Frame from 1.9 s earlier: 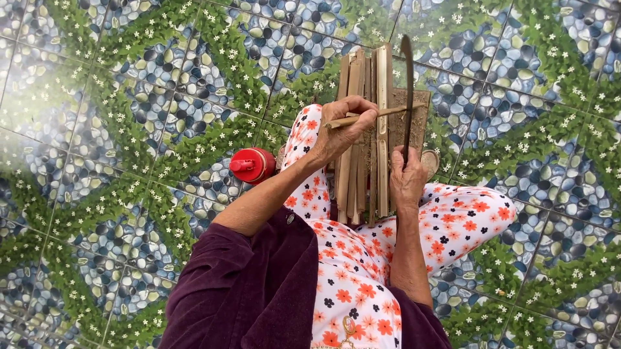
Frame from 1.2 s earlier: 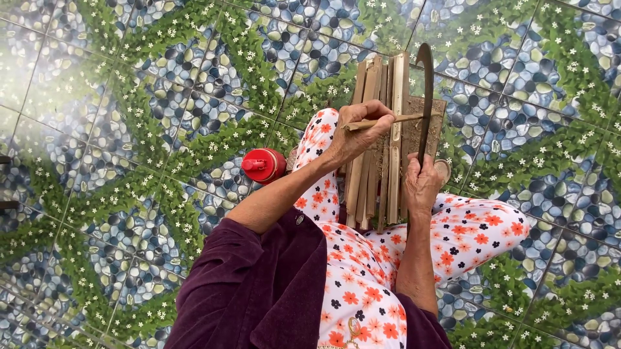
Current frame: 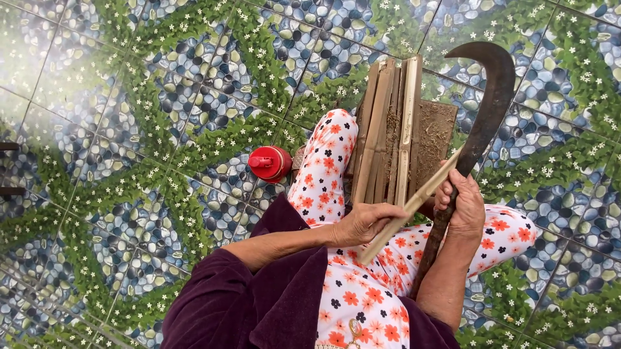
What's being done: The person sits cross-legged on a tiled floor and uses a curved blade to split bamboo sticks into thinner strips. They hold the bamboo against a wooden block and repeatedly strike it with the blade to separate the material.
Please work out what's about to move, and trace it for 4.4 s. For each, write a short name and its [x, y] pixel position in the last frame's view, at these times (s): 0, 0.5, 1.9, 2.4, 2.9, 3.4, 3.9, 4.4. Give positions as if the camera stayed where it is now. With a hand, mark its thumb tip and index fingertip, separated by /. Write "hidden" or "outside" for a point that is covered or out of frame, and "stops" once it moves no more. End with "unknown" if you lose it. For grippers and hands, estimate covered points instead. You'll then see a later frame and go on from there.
long-handled curved blade: [458, 179] [470, 182] [496, 193] [518, 183] [480, 197] [484, 191] [474, 202] [510, 182]
flat tan bamboo strip: [412, 206] [414, 163] [417, 150] [416, 155] [430, 143] [427, 139] [451, 136] [413, 147]
left hand: [392, 219]/[406, 213] [394, 187]/[400, 179] [386, 170]/[377, 181] [373, 178]/[376, 180] [410, 158]/[401, 169] [401, 157]/[396, 168] [420, 156]/[410, 165] [388, 158]/[390, 168]
right hand: [451, 169]/[443, 164] [486, 168]/[456, 163] [497, 156]/[495, 160] [520, 143]/[524, 150] [468, 157]/[473, 158] [470, 148]/[472, 152] [456, 164]/[461, 162] [512, 148]/[512, 153]

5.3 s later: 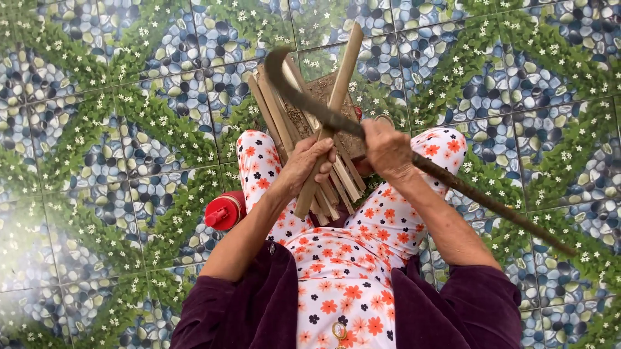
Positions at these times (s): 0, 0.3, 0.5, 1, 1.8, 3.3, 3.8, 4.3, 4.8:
long-handled curved blade: [398, 150] [416, 122] [413, 121] [419, 120] [416, 123] [408, 118] [410, 127] [400, 152] [411, 121]
flat tan bamboo strip: [330, 118] [324, 146] [318, 138] [326, 156] [320, 151] [323, 136] [330, 134] [334, 120] [323, 147]
left hand: [330, 140]/[337, 140] [322, 169]/[332, 162] [317, 156]/[323, 150] [321, 176]/[327, 164] [308, 163]/[320, 157] [311, 154]/[320, 150] [317, 149]/[327, 146] [335, 140]/[340, 124] [322, 164]/[329, 150]
right hand: [364, 130]/[366, 131] [380, 91]/[390, 97] [384, 90]/[395, 97] [384, 87]/[392, 93] [385, 88]/[390, 94] [385, 91]/[389, 94] [378, 101]/[382, 99] [358, 140]/[362, 125] [387, 88]/[388, 94]

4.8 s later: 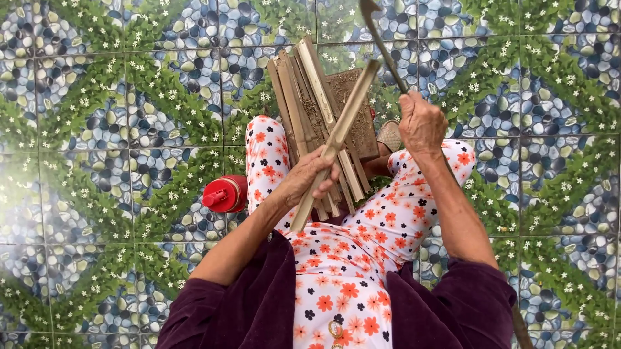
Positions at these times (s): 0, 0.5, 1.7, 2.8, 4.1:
long-handled curved blade: [425, 131] [425, 135] [444, 116] [437, 119] [435, 123]
flat tan bamboo strip: [335, 143] [341, 148] [287, 123] [293, 137] [293, 137]
left hand: [333, 159]/[341, 147] [336, 159]/[343, 149] [301, 154]/[283, 129] [341, 142]/[325, 136] [334, 169]/[336, 156]
right hand: [407, 95]/[406, 101] [394, 100]/[400, 101] [448, 81]/[424, 90] [448, 81]/[418, 89] [447, 84]/[418, 91]

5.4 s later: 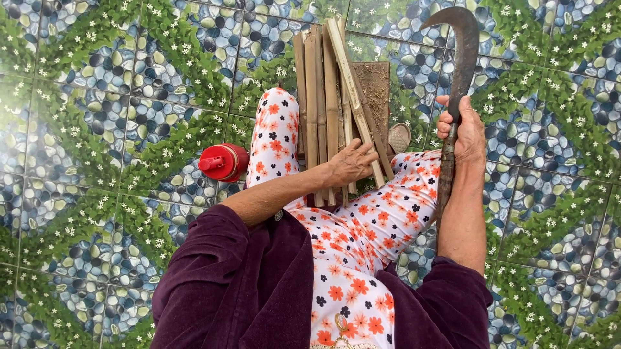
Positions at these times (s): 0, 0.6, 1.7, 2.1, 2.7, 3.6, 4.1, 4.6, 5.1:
long-handled curved blade: [452, 133] [428, 155] [401, 202] [401, 186] [369, 175] [375, 156] [376, 153] [375, 157] [366, 168]
grooved tan bamboo strip: [346, 118] [343, 117] [317, 81] [336, 74] [329, 87] [330, 73] [329, 72] [331, 79] [335, 85]
left hand: [358, 171]/[360, 170] [338, 183]/[349, 184] [295, 83]/[299, 73] [308, 65]/[310, 58] [312, 97]/[298, 82] [327, 82]/[320, 60] [326, 77]/[320, 58] [337, 81]/[345, 79] [330, 74]/[325, 87]
right hand: [469, 95]/[439, 98] [433, 115]/[409, 123] [410, 182]/[388, 184] [407, 157]/[391, 160] [350, 150]/[345, 149] [370, 128]/[362, 131] [369, 128]/[362, 132] [374, 137]/[360, 136] [360, 142]/[347, 141]

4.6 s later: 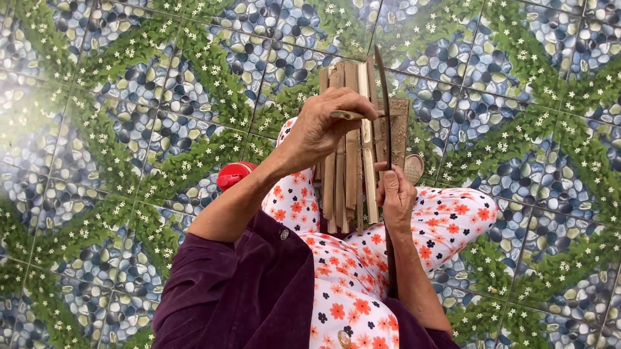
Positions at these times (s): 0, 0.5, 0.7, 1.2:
long-handled curved blade: [390, 189] [380, 199] stops
grooved tan bamboo strip: [355, 115] [360, 121] [362, 124] [366, 129]
left hand: [362, 121]/[370, 119] [357, 114]/[351, 124] [355, 118]/[350, 126] [363, 140]/[358, 138]
right hand: [391, 170]/[376, 168] [376, 174]/[363, 171] stops

